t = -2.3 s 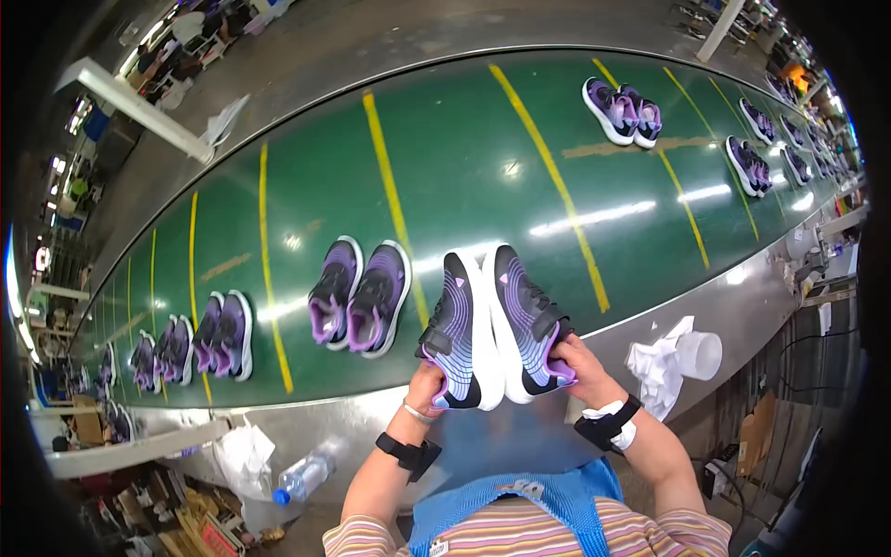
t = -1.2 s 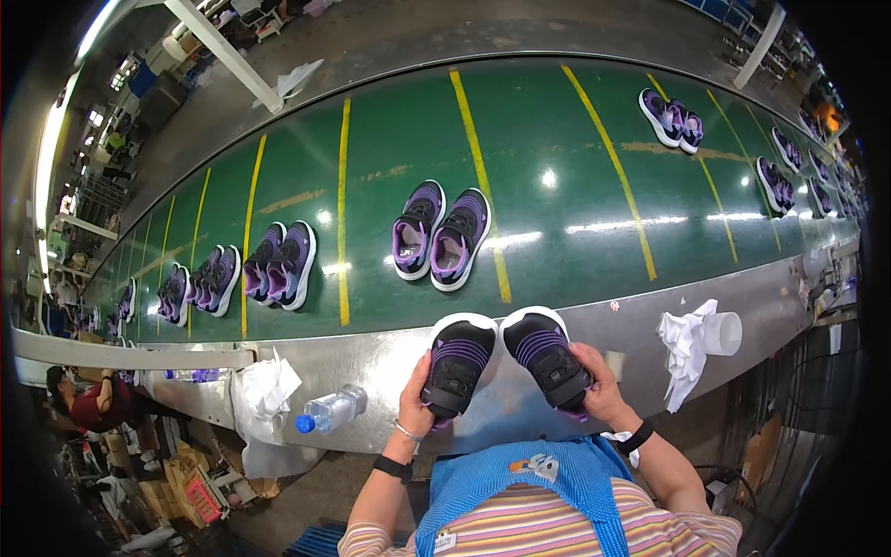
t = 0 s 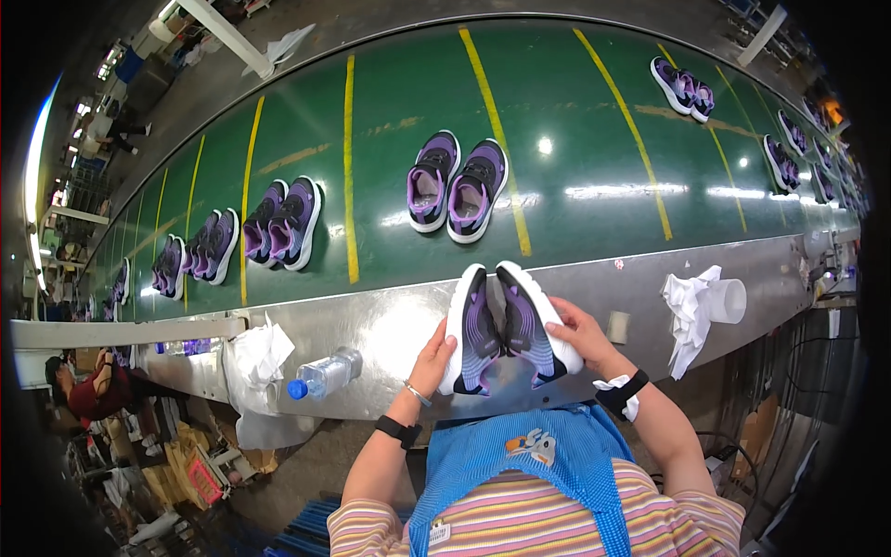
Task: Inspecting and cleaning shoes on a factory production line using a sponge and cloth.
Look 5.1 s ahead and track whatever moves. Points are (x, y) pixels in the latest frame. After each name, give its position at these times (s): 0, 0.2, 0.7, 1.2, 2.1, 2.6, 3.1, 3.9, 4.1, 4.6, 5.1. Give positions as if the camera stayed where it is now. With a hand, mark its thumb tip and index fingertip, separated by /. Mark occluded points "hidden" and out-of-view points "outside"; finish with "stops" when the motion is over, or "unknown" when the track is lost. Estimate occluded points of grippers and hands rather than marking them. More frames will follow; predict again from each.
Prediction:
purple and black sneaker, left shoe: (471, 331) (463, 325) (453, 327) (477, 309) (679, 148) (683, 142) stops
purple and black sneaker, right shoe: (535, 323) (540, 314) (535, 306) (527, 294) (712, 166) stops
purple and black sneaker, left shoe: (432, 181) (432, 181) (432, 181) (432, 181) (445, 172) (443, 306) (441, 332) (422, 351) (417, 355) (402, 360) (404, 340)
purple and black sneaker, right shoe: (476, 191) (476, 191) (476, 191) (476, 191) (488, 193) (497, 329) (498, 343) (508, 343) (500, 348) (485, 346) (482, 325)
left hand: (453, 340)/(449, 318) (438, 320)/(443, 311) (421, 320)/(446, 318) (471, 332)/(461, 321) (468, 249)/(464, 226) (469, 401)/(468, 371) (433, 387)/(435, 338) (410, 383)/(389, 333) (406, 383)/(386, 333) (399, 400)/(407, 358) (405, 357)/(422, 349)
right hand: (547, 328)/(546, 302) (555, 306)/(553, 291) (563, 293)/(554, 287) (527, 379)/(518, 352) (706, 194)/(700, 169) (509, 370)/(533, 325) (500, 395)/(512, 337) (519, 385)/(545, 321) (517, 385)/(540, 323) (513, 393)/(510, 330) (498, 346)/(480, 336)

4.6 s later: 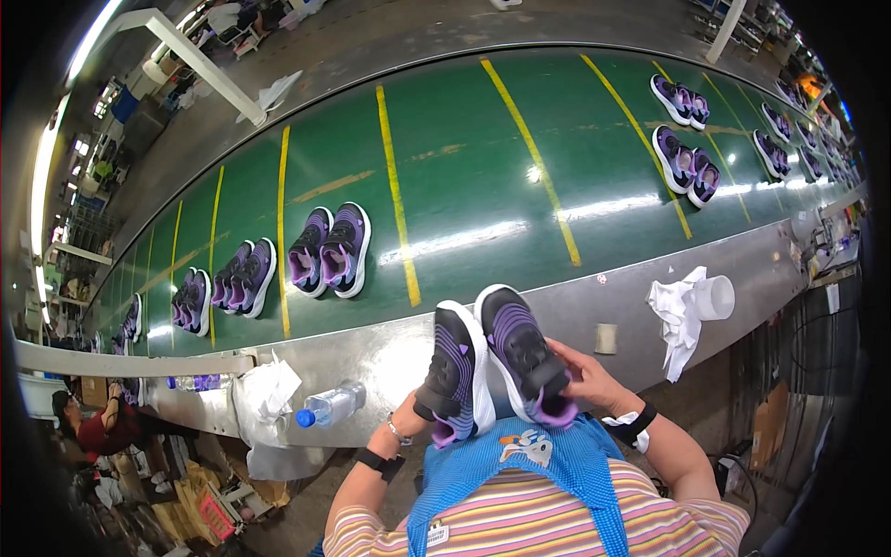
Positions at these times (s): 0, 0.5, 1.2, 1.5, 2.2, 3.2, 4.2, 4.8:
purple and black sneaker, left shoe: (455, 373) (458, 354) (436, 340) (421, 328) (432, 359) (457, 346) (563, 90) (563, 90)
purple and black sneaker, right shoe: (525, 355) (519, 337) (521, 323) (516, 326) (497, 347) (499, 312) (600, 95) (600, 95)
purple and black sneaker, left shoe: (310, 251) (310, 251) (310, 251) (310, 251) (310, 251) (310, 251) (346, 309) (390, 365)
purple and black sneaker, right shoe: (345, 249) (345, 249) (345, 249) (345, 249) (345, 249) (345, 249) (383, 293) (428, 358)
left hand: (446, 416)/(450, 376) (449, 375)/(464, 367) (417, 332)/(457, 341) (440, 363)/(403, 330) (390, 350)/(412, 350) (434, 361)/(440, 354) (404, 373)/(388, 358) (430, 436)/(430, 406)
right hand: (557, 391)/(545, 338) (537, 353)/(518, 347) (538, 314)/(515, 332) (525, 345)/(533, 321) (543, 332)/(537, 329) (495, 386)/(484, 379) (581, 157)/(592, 177) outside

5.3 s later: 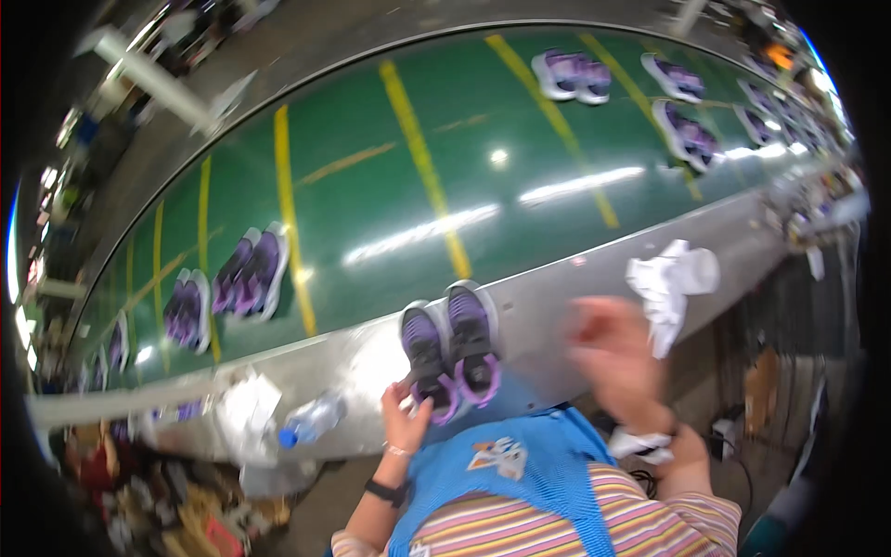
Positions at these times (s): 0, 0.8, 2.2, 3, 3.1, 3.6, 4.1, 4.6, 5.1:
purple and black sneaker, left shoe: (427, 362) (394, 355) (427, 413) (439, 391) (431, 393) (399, 385) (393, 385) (390, 378) (366, 412)
purple and black sneaker, right shoe: (473, 343) (494, 348) (532, 384) (503, 367) (507, 362) (482, 346) (466, 350) (451, 354) (437, 370)
left hand: (429, 402)/(407, 385) (378, 402)/(384, 386) (410, 421)/(391, 394) (418, 383)/(416, 364) (415, 380)/(413, 360) (369, 368)/(392, 357) (380, 366)/(406, 352) (381, 371)/(396, 360) (436, 401)/(421, 379)
right hand: (565, 380)/(574, 334) (516, 381)/(498, 346) (563, 392)/(557, 357) (516, 362)/(510, 331) (515, 354)/(511, 327) (509, 318)/(492, 313) (498, 320)/(468, 316) (486, 337)/(474, 324) (470, 350)/(476, 328)

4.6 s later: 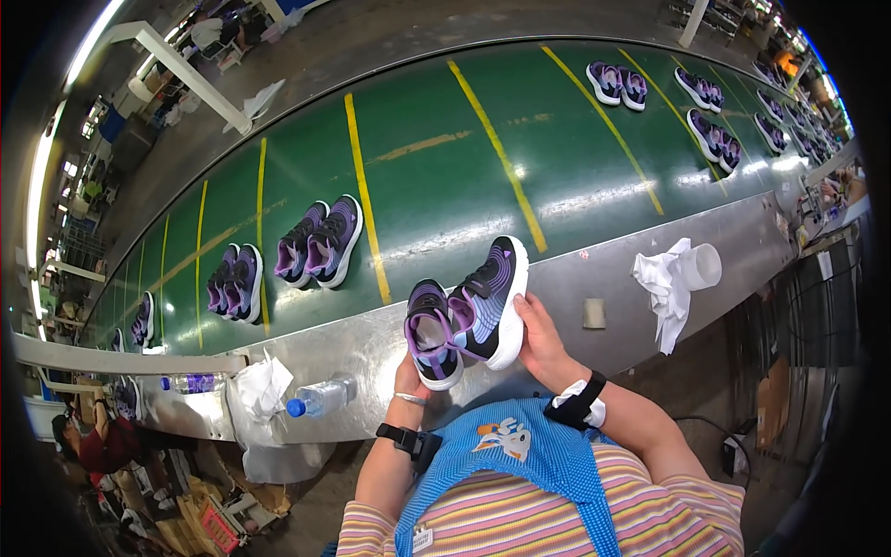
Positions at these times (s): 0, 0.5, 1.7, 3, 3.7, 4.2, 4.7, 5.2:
purple and black sneaker, left shoe: (432, 334) (425, 329) (425, 329) (429, 334) (573, 137) (562, 143) stops
purple and black sneaker, right shoe: (491, 304) (480, 312) (486, 327) (485, 325) (606, 127) (600, 136) stops
purple and black sneaker, left shoe: (301, 244) (301, 244) (301, 244) (301, 244) (311, 234) (389, 334) (392, 367) (387, 374)
purple and black sneaker, right shoe: (336, 241) (336, 241) (336, 241) (336, 241) (350, 233) (439, 325) (443, 356) hidden
small beige sponge: (594, 313) (594, 313) (514, 335) (554, 328) stops
left hand: (416, 342)/(431, 333) (474, 354)/(461, 335) (495, 367)/(489, 375) (425, 373)/(419, 348) (343, 299)/(337, 280) (456, 418)/(453, 385) (408, 383)/(416, 368) (408, 367)/(424, 356)
right hand: (519, 297)/(508, 290) (506, 306)/(510, 293) (508, 340)/(519, 336) (459, 392)/(442, 380) (611, 197)/(603, 172) (470, 379)/(487, 333) (493, 373)/(483, 356) unknown

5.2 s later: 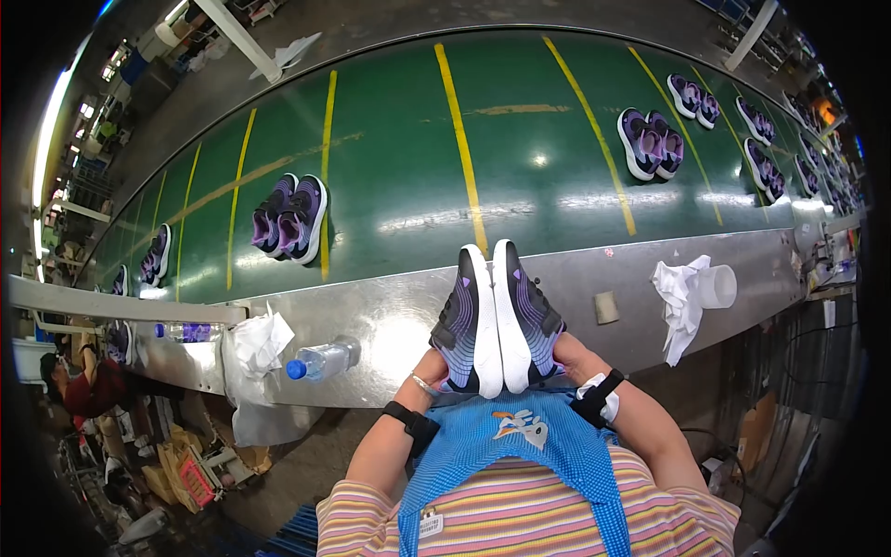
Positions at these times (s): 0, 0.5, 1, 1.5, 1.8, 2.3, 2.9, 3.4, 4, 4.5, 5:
purple and black sneaker, left shoe: (468, 323) (465, 325) (462, 327) (447, 336) (436, 334) (456, 316) (447, 328) (429, 315) (451, 305) (461, 300) (552, 73)
purple and black sneaker, right shoe: hidden hidden hidden (536, 329) (538, 327) (517, 303) (514, 320) (510, 304) (503, 292) (508, 280) (581, 75)
purple and black sneaker, left shoe: (274, 214) (274, 214) (274, 214) (274, 214) (274, 214) (274, 214) (274, 214) (274, 214) (274, 214) (274, 214) (308, 183)
purple and black sneaker, right shoe: (303, 219) (303, 219) (303, 219) (303, 219) (303, 219) (303, 219) (303, 219) (303, 219) (303, 219) (303, 219) (343, 187)
left hand: (460, 329)/(474, 319) (454, 336)/(468, 327) (454, 333)/(467, 323) (432, 351)/(434, 317) (416, 357)/(412, 318) (459, 364)/(459, 317) (433, 320)/(429, 304) (404, 293)/(421, 292) (423, 305)/(442, 303) (439, 319)/(450, 328) (354, 271)/(344, 241)

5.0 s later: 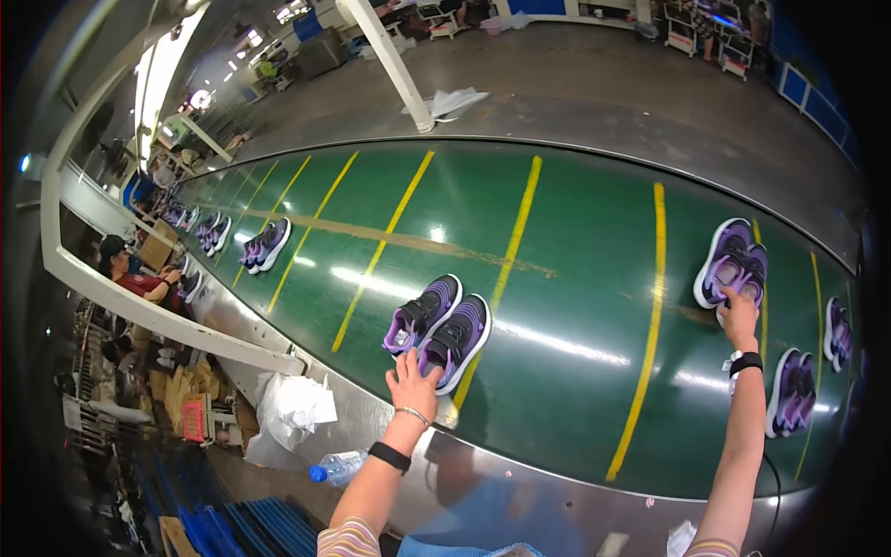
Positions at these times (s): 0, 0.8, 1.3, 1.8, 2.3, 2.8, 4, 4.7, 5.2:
purple and black sneaker, left shoe: (723, 262) (717, 326) stops
purple and black sneaker, right shoe: (748, 278) (736, 340) stops
purple and black sneaker, left shoe: (422, 315) (440, 503) (452, 524) hidden hidden hidden (424, 530) (443, 518) (431, 511)
purple and black sneaker, right shoe: (457, 343) (481, 529) outside outside outside outside outside (464, 555) (466, 543)
left hand: (434, 394)/(437, 363) (471, 519)/(474, 507) (455, 507)/(455, 483) unknown

